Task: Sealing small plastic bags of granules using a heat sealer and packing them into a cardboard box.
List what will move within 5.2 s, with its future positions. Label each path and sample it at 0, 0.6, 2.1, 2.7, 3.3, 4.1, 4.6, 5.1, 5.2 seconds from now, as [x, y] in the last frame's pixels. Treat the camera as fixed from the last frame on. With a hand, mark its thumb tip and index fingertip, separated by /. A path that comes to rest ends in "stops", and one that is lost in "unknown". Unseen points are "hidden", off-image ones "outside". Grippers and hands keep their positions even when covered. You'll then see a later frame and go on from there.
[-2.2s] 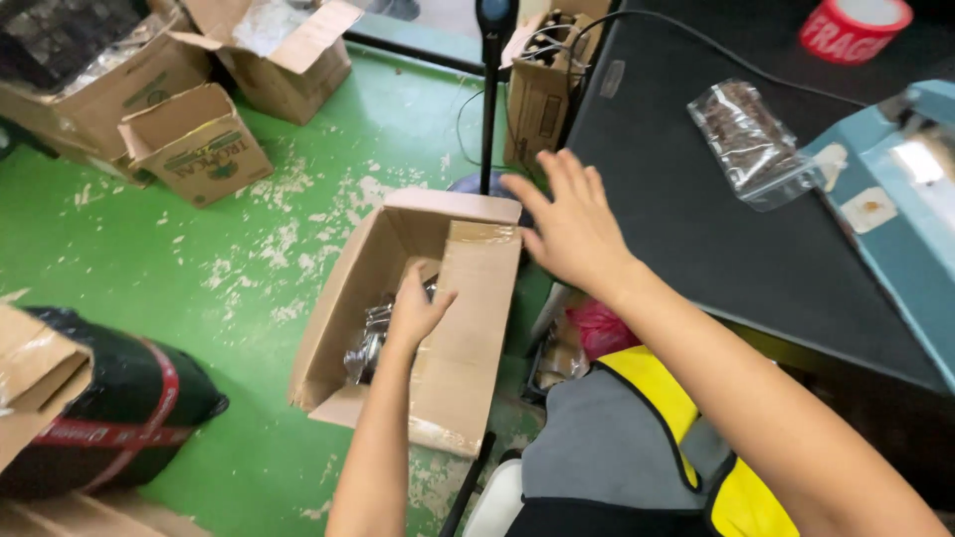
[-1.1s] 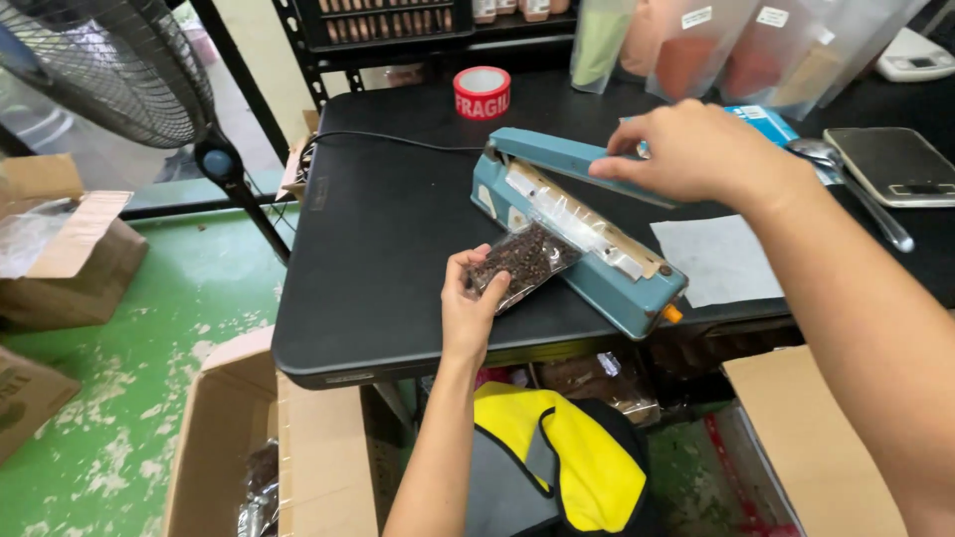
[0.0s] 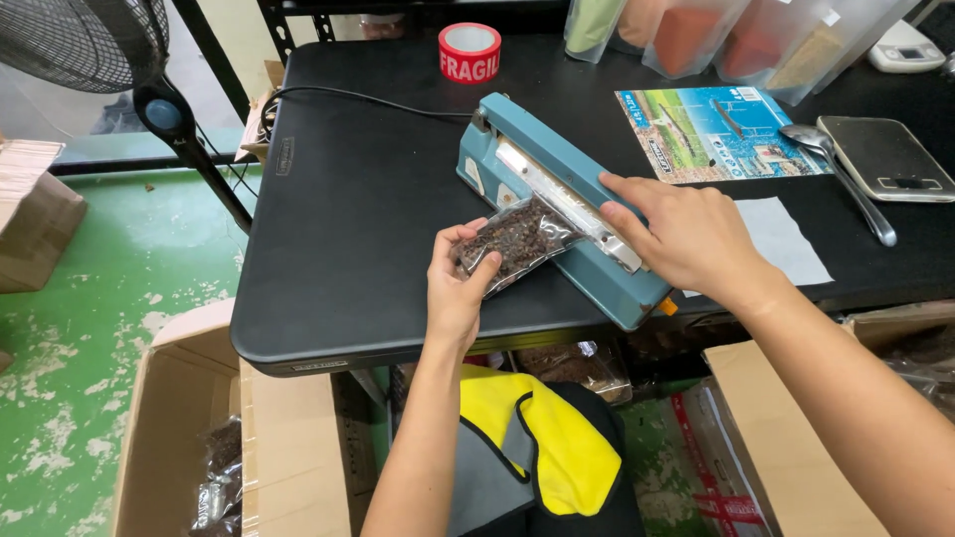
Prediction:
small plastic bag of granules: [519, 242] [518, 242] [268, 327] outside hidden hidden hidden hidden hidden
small plastic bag of granules: hidden hidden hidden hidden hidden outside outside [617, 324] [496, 260]
small plastic bag of granules: hidden hidden hidden hidden hidden hidden outside [794, 440] [729, 428]
left hand: [496, 253]/[472, 238] [495, 253]/[469, 239] [273, 366]/[240, 359] [355, 391]/[331, 363] outside outside outside [616, 341]/[644, 319] [529, 278]/[546, 246]
right hand: [606, 205]/[606, 181] [610, 205]/[608, 186] [534, 216]/[549, 215] [455, 385]/[447, 355] outside outside outside [842, 440]/[839, 430] [766, 420]/[774, 401]

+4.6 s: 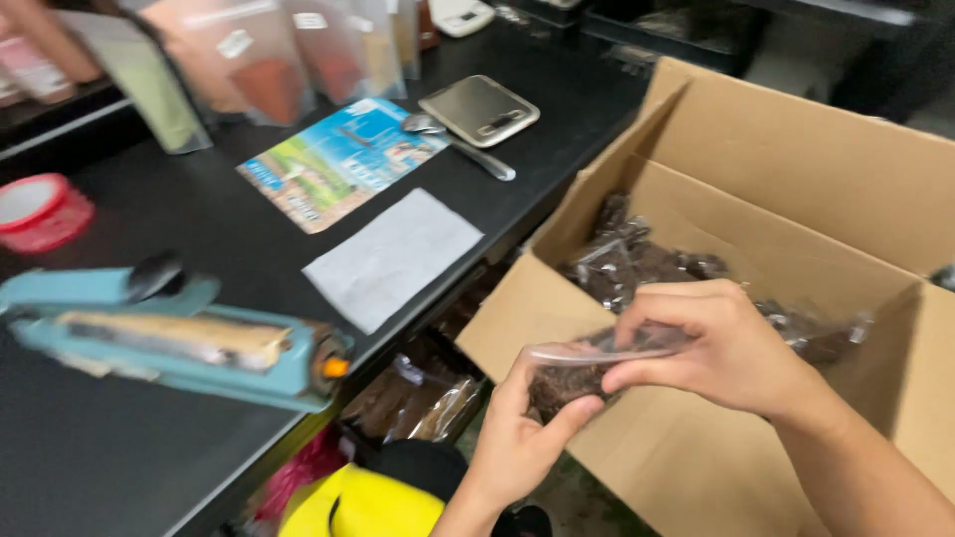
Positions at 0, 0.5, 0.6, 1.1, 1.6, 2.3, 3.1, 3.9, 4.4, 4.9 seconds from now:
small plastic bag of granules: [575, 379] [150, 510] [26, 508] outside stops
small plastic bag of granules: [634, 352] [395, 472] [339, 506] outside outside hidden hidden [14, 500] stops
small plastic bag of granules: hidden hidden hidden hidden hidden hidden [797, 354] outside outside outside
small plastic bag of granules: hidden hidden hidden hidden hidden hidden [774, 384] [357, 511] outside outside
left hand: [597, 397]/[584, 354] [184, 512]/[184, 478] [96, 490]/[73, 455] outside [108, 461]/[67, 438] [702, 464]/[719, 406] [706, 468]/[703, 404] outside/[213, 508] outside outside
right hand: [607, 387]/[628, 353] [442, 433]/[444, 420] [383, 461]/[384, 436] [276, 527]/[270, 501] [485, 386]/[482, 366] [749, 440]/[758, 380] [836, 351]/[831, 314] [463, 485]/[455, 434] outside/[372, 523] outside

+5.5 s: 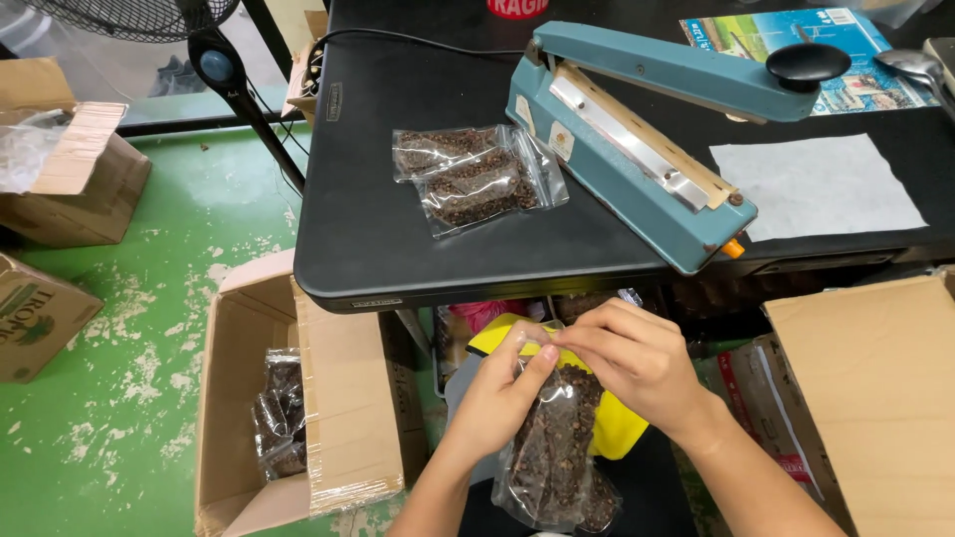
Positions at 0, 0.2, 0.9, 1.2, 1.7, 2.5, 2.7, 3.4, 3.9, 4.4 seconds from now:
small plastic bag of granules: [549, 436] [539, 427] [532, 426] [531, 429] [521, 426] [509, 418] [482, 399] [522, 410] [537, 408] [535, 409]
left hand: [554, 349]/[555, 357] [546, 346]/[555, 361] [549, 360]/[555, 382] [540, 354]/[540, 386] [517, 343]/[540, 358] [513, 340]/[526, 357] [469, 326]/[488, 346] [520, 330]/[535, 347] [530, 328]/[540, 348] [533, 332]/[541, 348]
right hand: [565, 342]/[558, 335] [567, 343]/[564, 346] [557, 361]/[551, 356] [554, 355]/[555, 355] [570, 373]/[574, 388] [558, 376]/[555, 336] [625, 366]/[612, 357] [576, 352]/[582, 313] [575, 337]/[573, 327] [566, 353]/[569, 361]

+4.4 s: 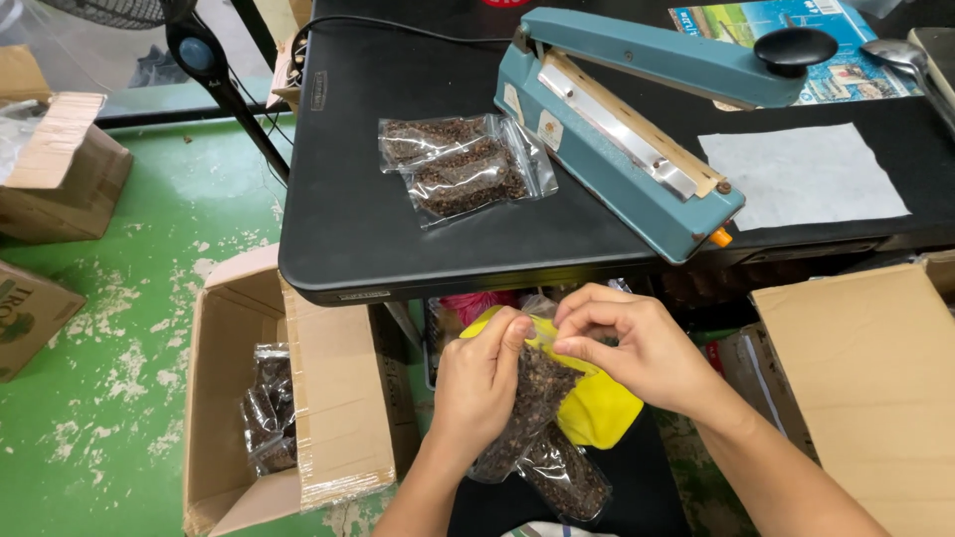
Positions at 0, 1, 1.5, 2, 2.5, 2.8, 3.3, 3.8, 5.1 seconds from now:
small plastic bag of granules: [524, 400] [515, 408] [512, 407] [514, 409] [508, 413] [511, 411] [437, 235] [470, 214] [470, 214]
small plastic bag of granules: [566, 476] [566, 476] [566, 476] [566, 476] [566, 476] [566, 476] [566, 476] [546, 475] [493, 163]
left hand: [521, 322]/[530, 339] [506, 329]/[511, 358] [499, 327]/[507, 356] [508, 331]/[515, 358] [499, 335]/[506, 364] [508, 336]/[513, 365] [464, 229]/[449, 226] [535, 289]/[547, 246] [474, 231]/[447, 174]
right hand: [555, 343]/[558, 351] [587, 363]/[620, 350] [561, 362]/[579, 335] [568, 346]/[549, 344] [588, 383]/[589, 381] [601, 385]/[612, 376] [585, 389]/[584, 377] [522, 472]/[517, 413] [548, 122]/[536, 134]

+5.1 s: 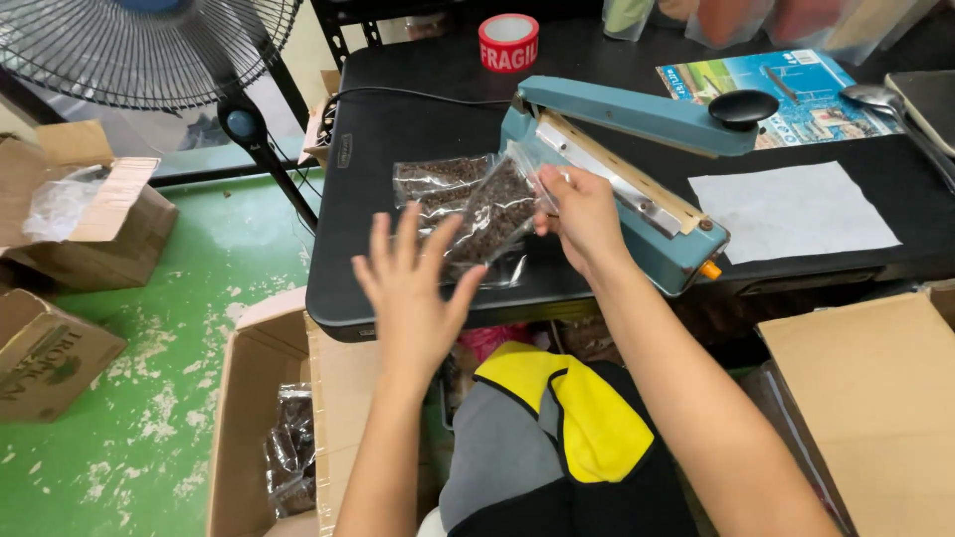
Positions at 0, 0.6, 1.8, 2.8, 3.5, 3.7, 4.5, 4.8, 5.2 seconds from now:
small plastic bag of granules: [495, 209] [468, 204] hidden [441, 207] stops
small plastic bag of granules: hidden hidden hidden [670, 334] [490, 426] [529, 461] [538, 492] [532, 489] [526, 490]
small plastic bag of granules: hidden hidden outside [784, 410] [601, 522] stops
yellow and grey cloth: [545, 428] [545, 428] [545, 428] [545, 428] [532, 404] [533, 413] [530, 409] [519, 404] [527, 403]
left hand: [480, 268]/[455, 219] [440, 253]/[449, 214] outside [663, 364]/[658, 323] [498, 406]/[490, 399] [566, 465]/[524, 433] [521, 421]/[531, 417] [524, 420]/[523, 423] [525, 407]/[525, 406]
right hand: [547, 171]/[537, 182] [580, 261]/[569, 240] outside [814, 360]/[803, 338] [546, 405]/[566, 394] [598, 366]/[591, 364] [593, 375]/[591, 362] [543, 374]/[555, 362] [527, 428]/[539, 409]

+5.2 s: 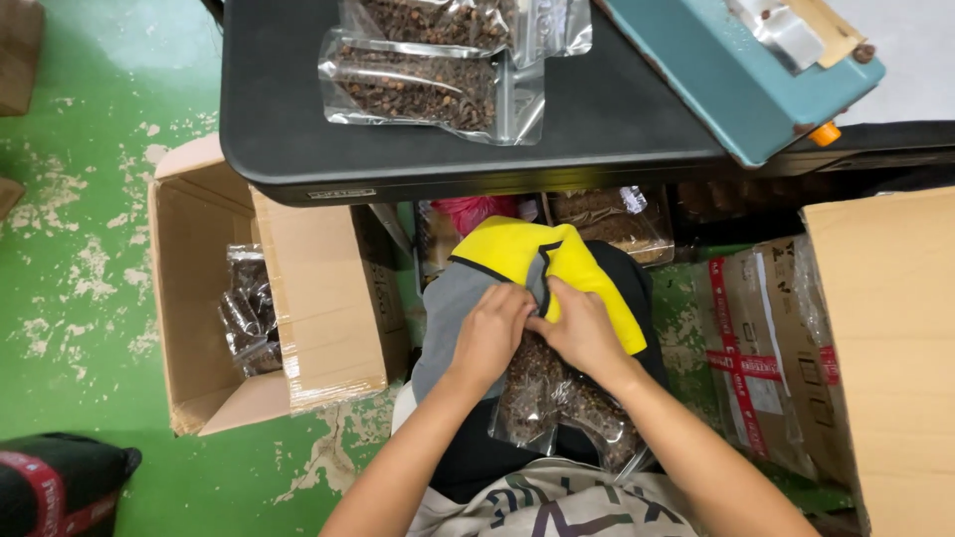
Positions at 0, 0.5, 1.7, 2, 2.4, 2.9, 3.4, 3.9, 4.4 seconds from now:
small plastic bag of granules: [528, 391] [523, 381] [484, 364] [489, 368] [486, 382] outside hidden hidden hidden
small plastic bag of granules: [604, 424] [604, 424] [604, 424] [604, 424] [604, 424] [604, 424] [635, 440] [463, 357] [537, 377]
yellow and grey cloth: [530, 295] [523, 295] [523, 292] [516, 293] [511, 302] [551, 309] [589, 296] [592, 296] [583, 299]
left hand: [532, 303]/[530, 301] [513, 305]/[508, 303] [492, 293]/[493, 289] [492, 298]/[494, 294] [485, 299]/[486, 296] outside [657, 430]/[660, 385] [551, 316]/[542, 309] [571, 346]/[576, 331]
right hand: [531, 324]/[545, 304] [518, 317]/[533, 306] [547, 348]/[561, 339] [547, 341]/[556, 327] [516, 328]/[553, 330] [681, 225]/[666, 219] [743, 255]/[730, 235] [720, 262]/[708, 238] [712, 276]/[705, 231]

